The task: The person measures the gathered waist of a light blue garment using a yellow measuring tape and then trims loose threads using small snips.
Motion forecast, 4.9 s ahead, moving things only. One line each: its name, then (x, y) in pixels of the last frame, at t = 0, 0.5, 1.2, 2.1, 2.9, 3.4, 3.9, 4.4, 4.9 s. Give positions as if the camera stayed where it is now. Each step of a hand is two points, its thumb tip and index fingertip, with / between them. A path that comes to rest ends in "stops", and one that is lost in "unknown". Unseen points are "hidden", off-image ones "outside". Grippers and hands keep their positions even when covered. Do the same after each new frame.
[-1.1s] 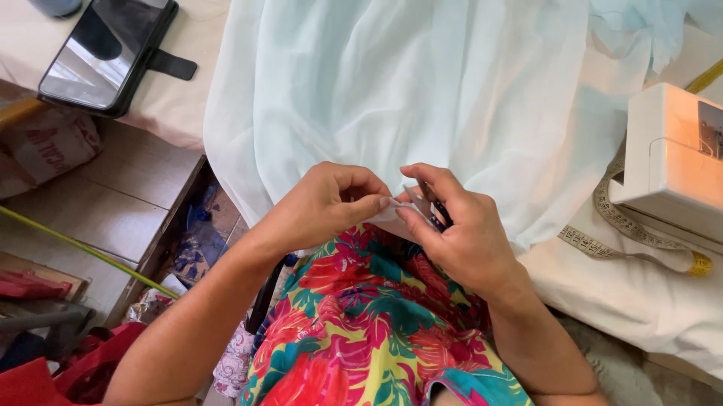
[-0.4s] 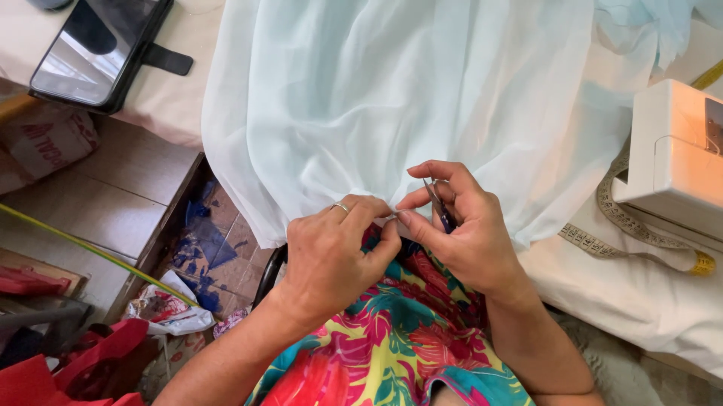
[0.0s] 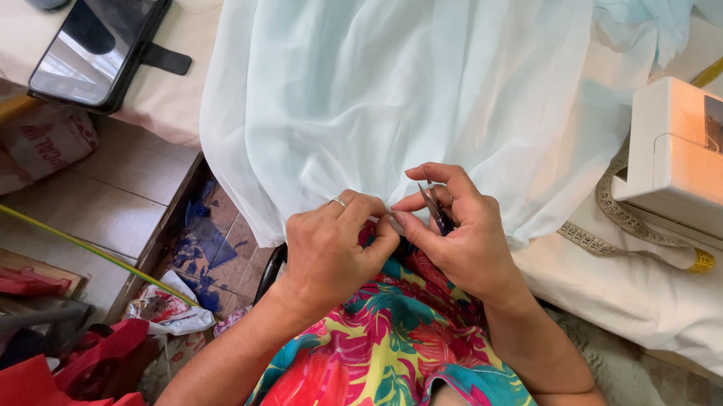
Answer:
small blue-handled snips: (437, 211) (436, 203) (428, 201) (417, 254) (412, 253) (412, 252) (413, 263) (425, 215) (443, 242)
left hand: (375, 213)/(377, 215) (370, 215)/(370, 222) (367, 215)/(364, 222) (366, 206)/(365, 208) (368, 207)/(367, 209) (368, 207)/(368, 209) (365, 206)/(363, 208) (363, 208)/(363, 209) (347, 225)/(354, 225)
right hand: (396, 215)/(411, 178) (398, 208)/(413, 175) (392, 207)/(408, 176) (396, 217)/(391, 255) (392, 218)/(376, 245) (391, 219)/(376, 246) (397, 230)/(381, 251) (399, 203)/(396, 201) (411, 235)/(415, 230)

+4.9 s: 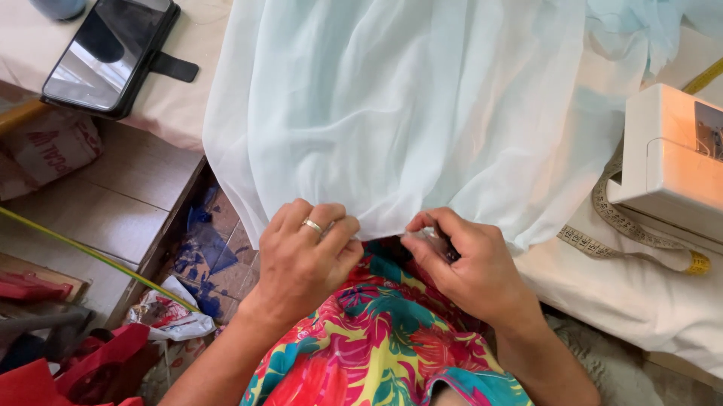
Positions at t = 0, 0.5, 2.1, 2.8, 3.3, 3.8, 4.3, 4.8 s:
light blue sheer garment: (401, 98) (410, 102) (394, 24) (409, 35) (416, 37) (387, 54) (367, 61) (364, 67)
small blue-handled snips: (442, 244) (575, 180) outside outside (529, 186) (580, 247) (509, 212) (521, 229)
left hand: (348, 227)/(355, 227) (301, 79)/(248, 58) unknown
right hand: (410, 237)/(414, 232) (537, 178)/(542, 165) outside (546, 30)/(550, 26) (528, 201)/(517, 166) (558, 256)/(553, 233) (477, 222)/(503, 195) (514, 221)/(524, 209)

